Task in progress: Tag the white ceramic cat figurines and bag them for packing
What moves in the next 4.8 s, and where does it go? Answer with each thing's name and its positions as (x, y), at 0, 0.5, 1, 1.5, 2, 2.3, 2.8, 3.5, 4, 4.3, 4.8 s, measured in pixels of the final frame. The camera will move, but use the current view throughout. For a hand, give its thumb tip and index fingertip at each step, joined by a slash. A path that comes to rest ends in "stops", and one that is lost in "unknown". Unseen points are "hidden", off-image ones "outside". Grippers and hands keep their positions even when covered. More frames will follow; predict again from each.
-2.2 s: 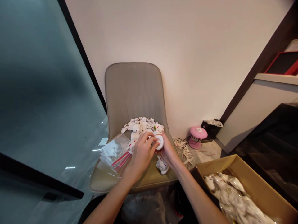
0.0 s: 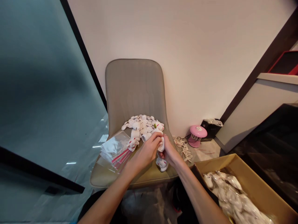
white ceramic cat figurine: (161, 143) (160, 137) (168, 136) (168, 153) stops
white ceramic cat figurine: (133, 144) (133, 144) (133, 143) (134, 142) (137, 139) (154, 139) (160, 136) (164, 131) (157, 139) (154, 140) (153, 139)
round white base plug: (161, 144) (161, 138) hidden hidden hidden hidden hidden hidden hidden hidden hidden
round white base plug: hidden hidden hidden hidden hidden hidden hidden (143, 133) (156, 144) (154, 143) (153, 142)
left hand: (161, 143)/(167, 143) (161, 142)/(161, 132) (149, 136)/(149, 129) (137, 148)/(132, 141) (137, 142)/(135, 136) (153, 140)/(153, 132) (125, 131)/(125, 127) (144, 131)/(143, 131) (154, 142)/(153, 141) (151, 141)/(150, 141) (151, 143)/(150, 140)

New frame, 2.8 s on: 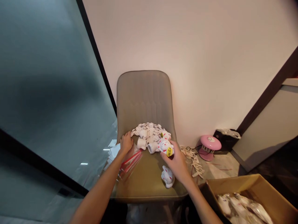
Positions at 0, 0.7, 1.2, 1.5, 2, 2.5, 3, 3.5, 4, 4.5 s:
white ceramic cat figurine: (166, 148) (170, 143) (163, 151) (160, 152) (159, 151) (161, 151) (160, 154) stops
round white base plug: hidden (149, 143) (162, 156) (159, 155) (159, 153) (161, 152) (161, 155) stops
left hand: (132, 138)/(133, 134) (149, 141)/(149, 140) (159, 154)/(159, 152) (157, 152)/(156, 152) (157, 155)/(155, 151) (159, 153)/(158, 156) (159, 157)/(162, 154) (160, 157)/(162, 155) (159, 158)/(162, 157) (158, 157)/(158, 157)
right hand: (163, 152)/(167, 141) (174, 139)/(168, 139) (167, 144)/(163, 145) (164, 146)/(161, 147) (164, 146)/(161, 145) (165, 146)/(161, 147) (164, 148)/(160, 146) (163, 149)/(158, 148) stops

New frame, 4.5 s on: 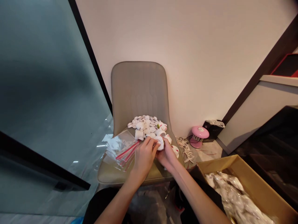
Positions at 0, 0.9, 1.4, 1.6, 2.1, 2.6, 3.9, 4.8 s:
white ceramic cat figurine: (159, 142) (159, 140) (161, 141) (156, 140) (152, 146) (150, 154) (151, 156) (151, 156)
white ceramic cat figurine: (168, 139) (168, 139) (168, 139) (168, 139) (168, 139) (166, 142) (170, 133) (161, 131)
left hand: (158, 144)/(157, 145) (157, 140)/(157, 144) (161, 142)/(159, 145) (160, 142)/(154, 134) (155, 150)/(151, 145) (149, 160)/(146, 155) (134, 132)/(137, 126) (154, 129)/(152, 128)

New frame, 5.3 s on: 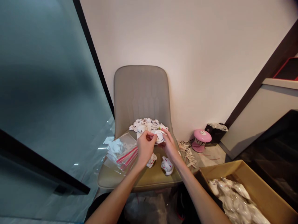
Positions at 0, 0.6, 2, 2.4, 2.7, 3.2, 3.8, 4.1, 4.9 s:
left hand: (157, 134)/(155, 136) (159, 135)/(156, 136) (160, 136)/(157, 136) (160, 137)/(156, 137) (161, 137)/(157, 137) (159, 136)/(156, 137) (161, 136)/(158, 135) (161, 136)/(158, 135) (162, 143)/(164, 140)
right hand: (163, 134)/(161, 130) (163, 135)/(162, 131) (164, 134)/(162, 133) (163, 134)/(162, 134) (164, 134)/(162, 134) (162, 134)/(161, 134) (163, 134)/(162, 135) (163, 134)/(162, 136) (165, 134)/(163, 139)

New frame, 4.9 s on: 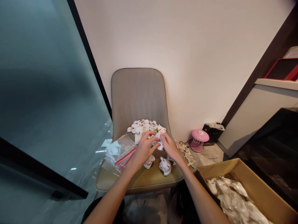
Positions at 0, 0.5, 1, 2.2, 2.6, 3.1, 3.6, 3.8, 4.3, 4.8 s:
white ceramic cat figurine: (159, 141) (160, 141) (159, 140) (162, 141) (159, 151) stops
left hand: (160, 143)/(161, 141) (160, 142)/(160, 144) (159, 140)/(158, 143) (145, 129)/(148, 133) (140, 129)/(146, 133) (145, 142)/(142, 131) (150, 138)/(146, 123) (150, 135)/(146, 122) (146, 132)/(144, 123) (144, 140)/(141, 131)
right hand: (162, 135)/(160, 140) (166, 135)/(161, 137) (166, 135)/(161, 137) (162, 142)/(162, 136) (160, 153)/(160, 146) (162, 138)/(161, 137) (152, 139)/(156, 132) (147, 140)/(147, 137) (136, 141)/(134, 144) (132, 147)/(130, 150)

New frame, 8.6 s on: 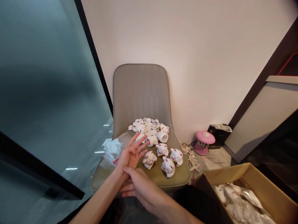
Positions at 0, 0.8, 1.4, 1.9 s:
left hand: (138, 153)/(139, 133) (132, 139)/(140, 138) (141, 156)/(144, 138) (137, 153)/(134, 154)
right hand: (125, 167)/(124, 174) (127, 176)/(125, 183) (128, 173)/(133, 179) (130, 171)/(132, 177)

